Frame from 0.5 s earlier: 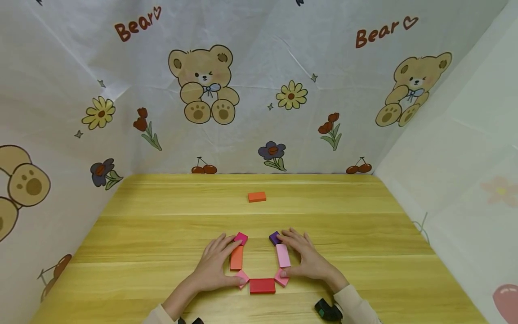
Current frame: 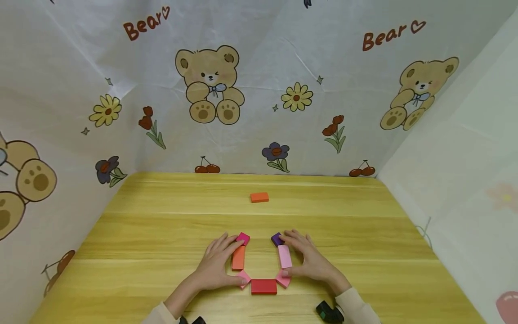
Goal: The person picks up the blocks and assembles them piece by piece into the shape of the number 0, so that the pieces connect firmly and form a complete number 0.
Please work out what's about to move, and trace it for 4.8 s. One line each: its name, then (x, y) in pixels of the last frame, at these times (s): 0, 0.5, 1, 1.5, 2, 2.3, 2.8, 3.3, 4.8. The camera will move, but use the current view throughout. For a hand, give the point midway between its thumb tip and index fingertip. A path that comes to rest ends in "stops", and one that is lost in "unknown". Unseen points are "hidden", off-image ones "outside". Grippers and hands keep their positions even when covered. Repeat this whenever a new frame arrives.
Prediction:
orange rectangular block: (260, 197) (260, 197) (260, 197) (260, 197) (260, 197) (260, 197) (259, 197) (261, 198) (264, 224)
right hand: (284, 255) (282, 229) (273, 202) (269, 194) (267, 194) (266, 196) (266, 198) (269, 199) (272, 224)

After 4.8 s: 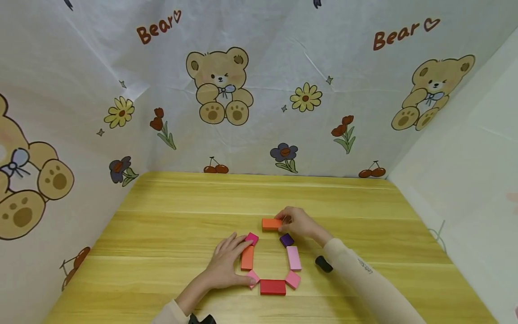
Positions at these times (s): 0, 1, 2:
right hand: (281, 225) (278, 233) (276, 235)

